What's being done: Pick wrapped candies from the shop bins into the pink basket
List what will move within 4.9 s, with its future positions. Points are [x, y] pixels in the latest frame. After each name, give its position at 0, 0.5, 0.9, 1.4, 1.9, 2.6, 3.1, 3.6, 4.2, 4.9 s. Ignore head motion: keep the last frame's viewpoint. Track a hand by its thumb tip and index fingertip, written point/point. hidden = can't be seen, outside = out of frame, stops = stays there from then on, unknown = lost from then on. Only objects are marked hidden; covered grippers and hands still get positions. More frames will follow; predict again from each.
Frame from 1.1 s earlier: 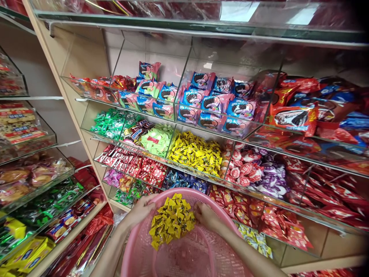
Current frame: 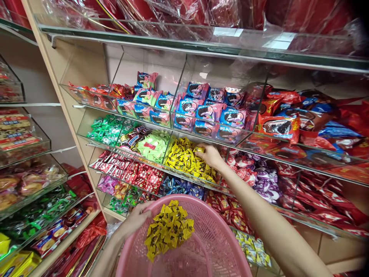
pink plastic basket: [183, 249] [183, 251] [184, 256] [183, 262] [184, 263] [184, 260] [184, 258] [183, 254] stops
yellow wrapped candy: hidden hidden [200, 162] [195, 210] [192, 217] [191, 215] hidden hidden hidden hidden
right hand: [196, 152]/[196, 146] [201, 164]/[197, 160] [199, 162]/[198, 159] [193, 213]/[192, 209] [193, 220]/[193, 218] [194, 216]/[193, 216] [193, 209]/[193, 215] [202, 158]/[201, 153] [200, 152]/[200, 154] [198, 156]/[199, 159]

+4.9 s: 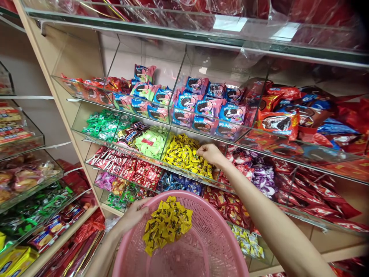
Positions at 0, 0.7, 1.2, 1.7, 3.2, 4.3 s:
pink plastic basket: [180, 246] [181, 254] [181, 254] [181, 254] [181, 251] [181, 250]
yellow wrapped candy: [196, 153] [189, 205] [188, 208] [187, 208] hidden hidden
right hand: [197, 152]/[197, 155] [190, 201]/[191, 206] [190, 206]/[191, 210] [189, 205]/[189, 208] [185, 188]/[185, 192] [203, 166]/[199, 163]

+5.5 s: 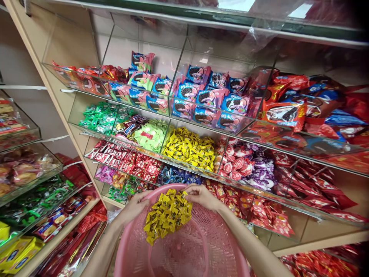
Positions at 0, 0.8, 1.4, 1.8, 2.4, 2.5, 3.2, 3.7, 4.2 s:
yellow wrapped candy: [185, 194] [190, 190] [186, 192] [186, 193] [188, 194] [188, 194] [195, 194] [190, 200] hidden
right hand: [185, 198]/[184, 196] [190, 193]/[189, 192] [186, 195]/[187, 194] [187, 196]/[187, 194] [189, 197]/[189, 195] [189, 197]/[189, 195] [198, 196]/[194, 194] [196, 202]/[192, 203] [195, 199]/[192, 203]

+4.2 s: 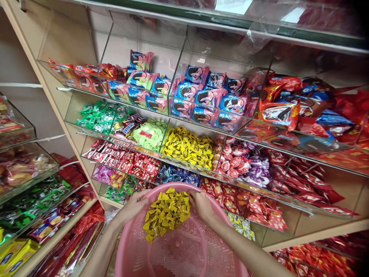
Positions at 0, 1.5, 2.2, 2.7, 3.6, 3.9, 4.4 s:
pink plastic basket: [180, 240] [180, 235] [180, 232] [180, 232] [181, 238] [181, 241] [181, 245]
yellow wrapped candy: hidden hidden hidden [195, 151] [183, 177] [181, 205] [192, 212]
right hand: [194, 198]/[191, 201] [197, 157]/[195, 154] [196, 161]/[194, 154] [197, 154]/[195, 152] [183, 182]/[182, 179] [178, 212]/[179, 211] [192, 220]/[191, 219]

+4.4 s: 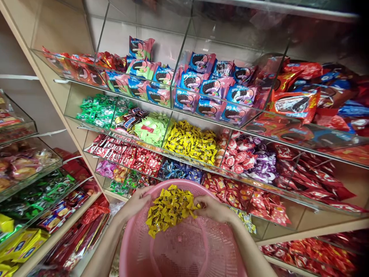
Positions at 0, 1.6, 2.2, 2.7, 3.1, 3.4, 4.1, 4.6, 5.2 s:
pink plastic basket: [183, 238] [182, 239] [182, 239] [182, 239] [182, 238] [184, 235] [184, 229] stops

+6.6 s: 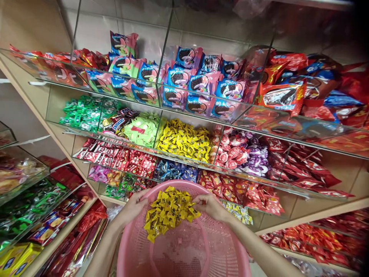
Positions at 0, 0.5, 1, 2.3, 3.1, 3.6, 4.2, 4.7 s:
yellow wrapped candy: hidden hidden hidden hidden hidden [190, 144] [196, 139] [181, 189]
right hand: [192, 206]/[193, 208] [200, 202]/[200, 205] [203, 203]/[201, 207] [200, 188]/[198, 189] [191, 151]/[191, 143] [192, 150]/[190, 145] [198, 146]/[195, 138] [185, 194]/[181, 189]

